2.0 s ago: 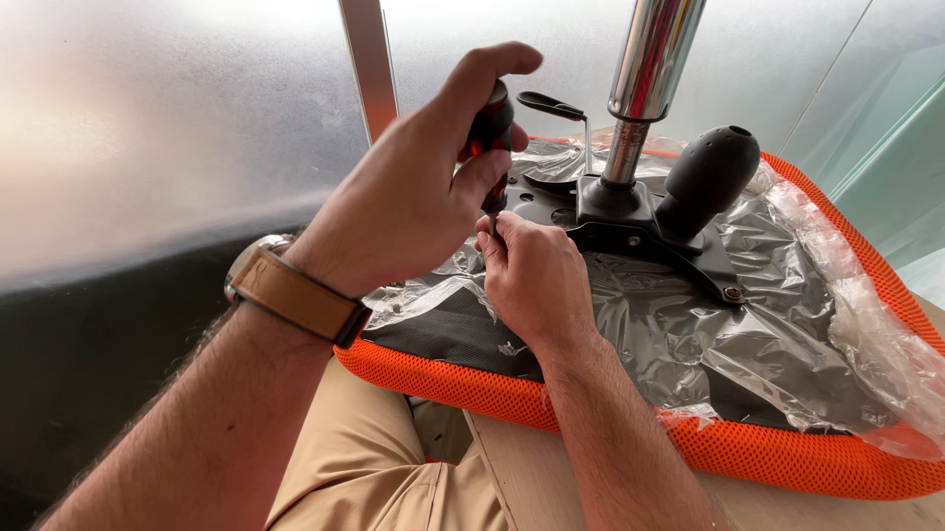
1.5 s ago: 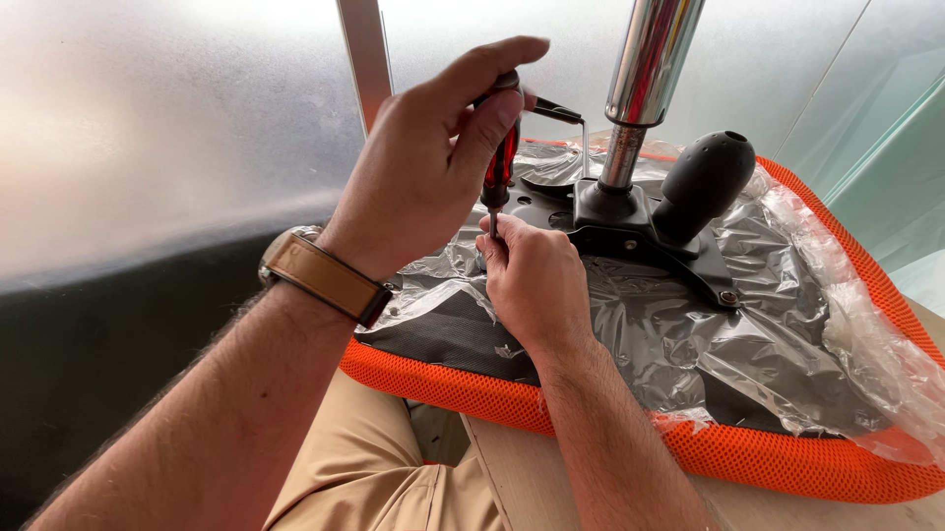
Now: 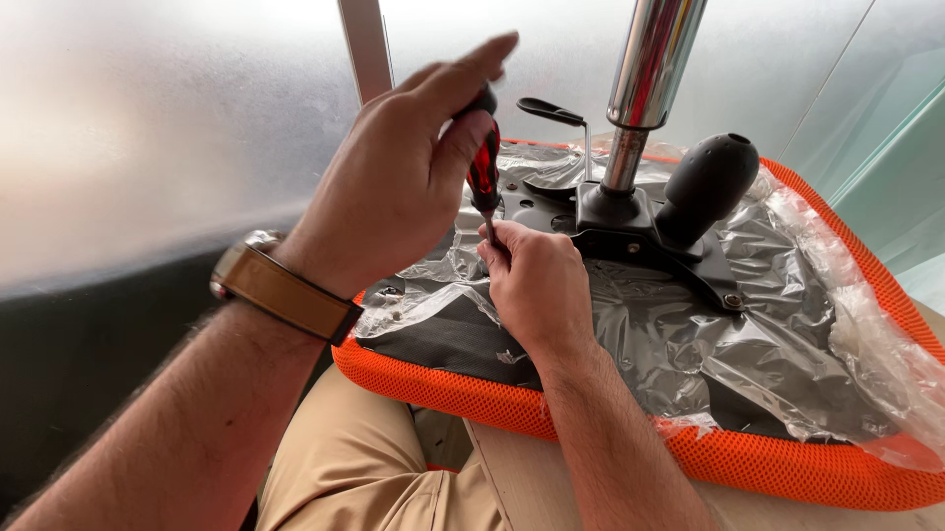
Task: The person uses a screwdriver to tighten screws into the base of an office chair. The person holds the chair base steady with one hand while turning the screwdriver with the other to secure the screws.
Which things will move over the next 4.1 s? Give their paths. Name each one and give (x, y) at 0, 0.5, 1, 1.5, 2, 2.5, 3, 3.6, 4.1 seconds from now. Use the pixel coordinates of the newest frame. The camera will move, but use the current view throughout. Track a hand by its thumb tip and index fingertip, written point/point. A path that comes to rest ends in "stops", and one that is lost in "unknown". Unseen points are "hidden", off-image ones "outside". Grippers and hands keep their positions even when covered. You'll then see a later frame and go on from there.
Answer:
red and black screwdriver: (484, 177) (497, 180) (498, 176) (504, 176) (529, 149) (511, 134) (499, 189) (495, 185) (490, 188)
left hand: (482, 115)/(502, 42) (497, 117)/(537, 32) (505, 138)/(523, 58) (506, 129)/(523, 72) (565, 140)/(570, 86) (534, 127)/(547, 29) (511, 110)/(524, 39) (521, 136)/(514, 58) (526, 140)/(507, 68)
right hand: (480, 241)/(484, 232) (481, 243)/(487, 233) (482, 244)/(488, 233) (485, 244)/(491, 235) (493, 255)/(505, 269) (481, 249)/(489, 240) stops

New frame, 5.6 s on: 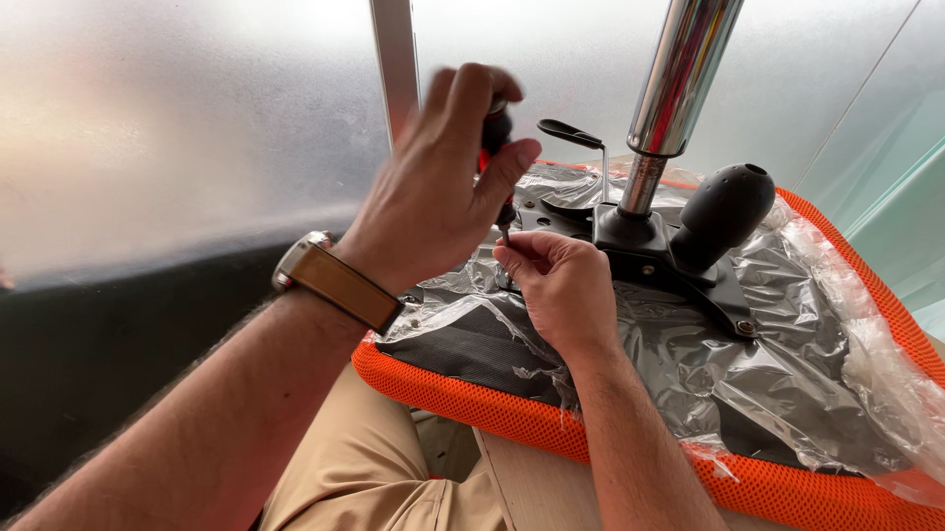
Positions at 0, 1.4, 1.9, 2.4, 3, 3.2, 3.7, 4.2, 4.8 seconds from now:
red and black screwdriver: (502, 189) (514, 204) (512, 202) (499, 198) (502, 198) (516, 195) (499, 187) (476, 199) (409, 242)
left hand: (531, 143)/(510, 93) (575, 172)/(542, 124) (576, 170)/(539, 139) (547, 139)/(516, 122) (551, 137)/(525, 77) (518, 132)/(526, 59) (485, 108)/(533, 83) (504, 160)/(507, 92) (393, 221)/(330, 169)
right hand: (498, 251)/(501, 242) (497, 254)/(500, 248) (498, 256)/(503, 257) (497, 256)/(499, 248) (492, 257)/(501, 245) (498, 237)/(519, 218) (488, 203)/(500, 177) (499, 256)/(518, 222) (502, 271)/(502, 262)

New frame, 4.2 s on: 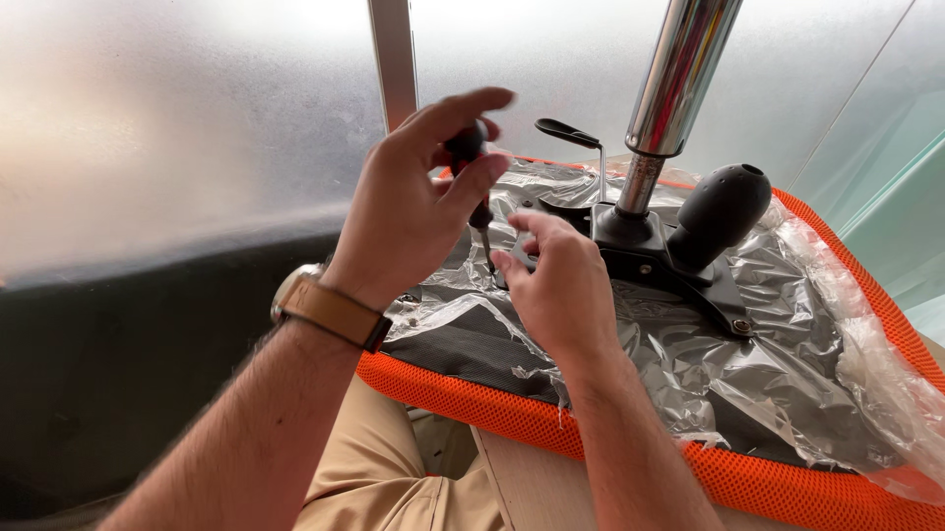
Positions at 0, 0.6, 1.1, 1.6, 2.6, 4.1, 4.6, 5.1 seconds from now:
red and black screwdriver: (477, 199) (409, 241) (431, 237) (440, 234) (496, 190) (505, 170) (517, 171) (504, 174)
small metal screw: (495, 274) (500, 276) (511, 274) stops
left hand: (505, 161)/(509, 93) (394, 221)/(331, 167) (424, 226)/(361, 157) (451, 227)/(397, 149) (501, 136)/(462, 30) (507, 121)/(513, 37) (528, 101)/(536, 66) (519, 118)/(529, 52)
right hand: (498, 257)/(517, 222) (500, 271)/(500, 263) (504, 278)/(513, 271) (492, 283)/(523, 274) (507, 278)/(511, 263) (496, 275)/(509, 269) (505, 274)/(509, 252) (496, 278)/(517, 275)

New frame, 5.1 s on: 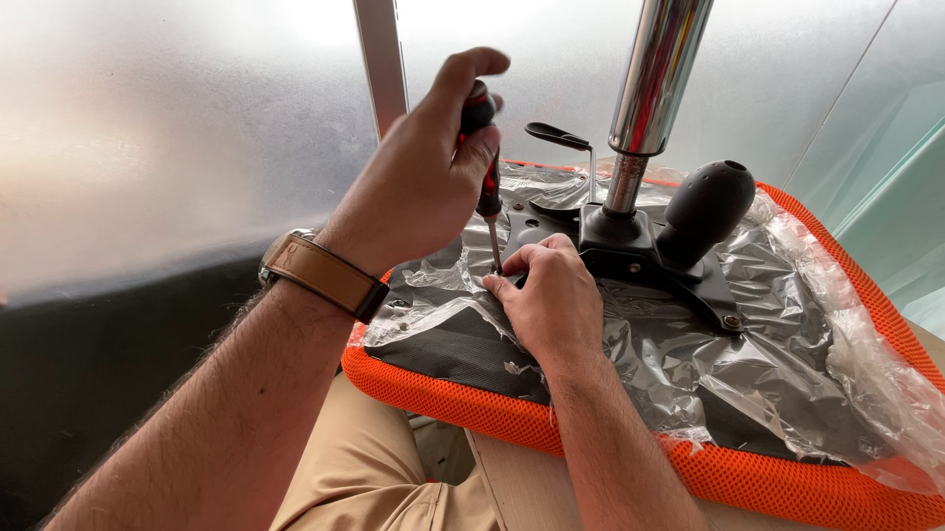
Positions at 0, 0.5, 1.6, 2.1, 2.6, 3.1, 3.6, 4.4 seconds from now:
red and black screwdriver: (487, 183) (488, 183) (493, 203) (486, 196) (495, 197) (495, 202) (484, 202) (497, 175)
left hand: (500, 127)/(507, 63) (495, 123)/(503, 39) (540, 151)/(512, 98) (527, 134)/(506, 88) (550, 140)/(518, 93) (551, 143)/(515, 102) (516, 162)/(487, 114) (557, 123)/(519, 37)
right hand: (488, 285)/(509, 281) (485, 287)/(514, 279) (480, 284)/(515, 270) (493, 281)/(496, 270) (490, 284)/(497, 273) (488, 278)/(499, 269) (482, 276)/(497, 252) (482, 278)/(503, 254)

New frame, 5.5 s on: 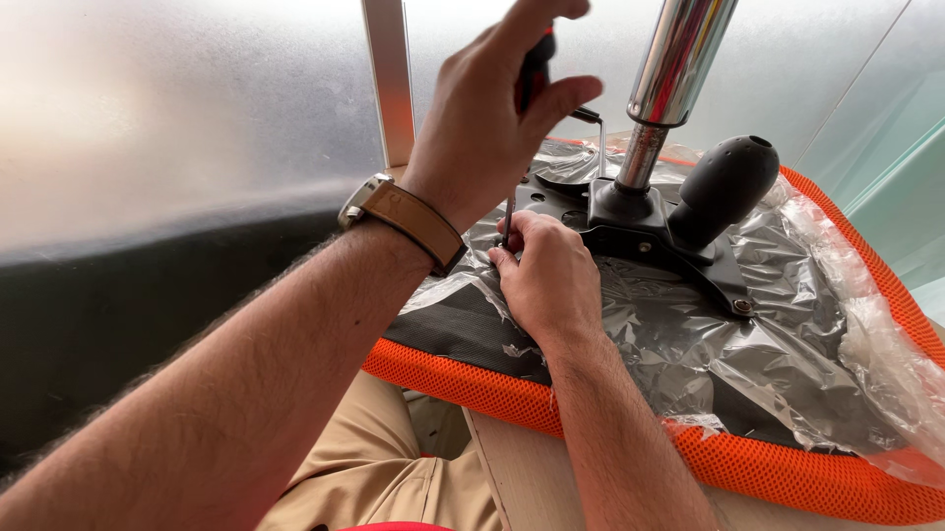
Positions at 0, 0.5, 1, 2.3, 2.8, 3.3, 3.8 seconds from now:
red and black screwdriver: (521, 136) (519, 144) (503, 145) (527, 128) (491, 115) (588, 129) (529, 155)
left hand: (597, 89)/(585, 7) (587, 88)/(545, 32) (548, 47)/(502, 17) (586, 88)/(551, 10) (524, 68)/(491, 1) (534, 153)/(580, 86) (483, 60)/(556, 26)
right hand: (492, 253)/(506, 239) (492, 251)/(503, 236) (495, 250)/(504, 233) (502, 199)/(503, 184) (496, 150)/(536, 67) (696, 67)/(573, 68) (577, 85)/(621, 65)

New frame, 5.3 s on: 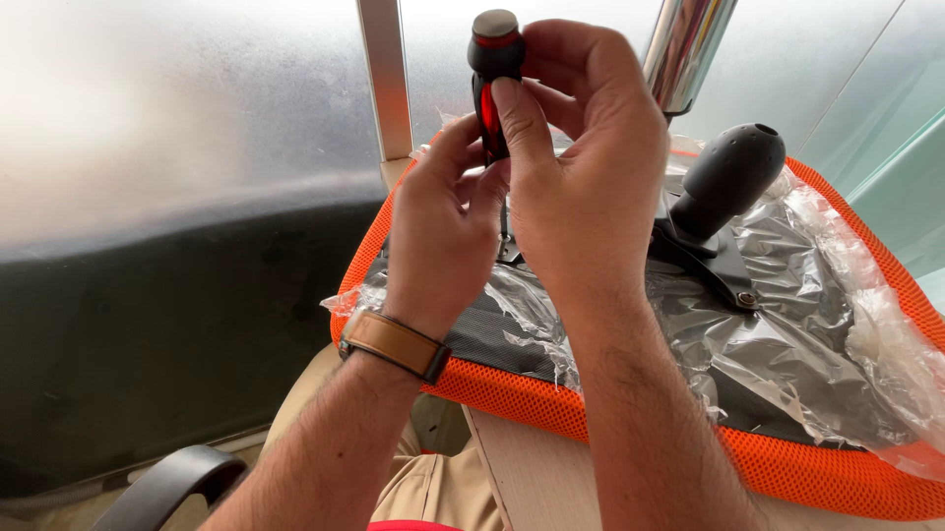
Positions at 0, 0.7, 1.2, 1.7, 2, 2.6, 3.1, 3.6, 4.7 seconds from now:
red and black screwdriver: (498, 136) (587, 135) (544, 136) (537, 91) (500, 140) (488, 132) (490, 136) (515, 114) (492, 131)
left hand: (510, 165)/(502, 120) (543, 171)/(544, 120) (584, 78)/(592, 0) (620, 76)/(576, 51) (520, 55)/(522, 39) (488, 105)/(456, 10) (478, 126)/(448, 35) (563, 97)/(529, 33) (551, 88)/(492, 61)
right hand: (497, 83)/(523, 44) (566, 83)/(635, 52) (510, 123)/(571, 102) (496, 145)/(552, 138) (485, 156)/(487, 123) (481, 162)/(497, 146) (464, 157)/(489, 145) (478, 159)/(528, 114) (466, 181)/(519, 115)

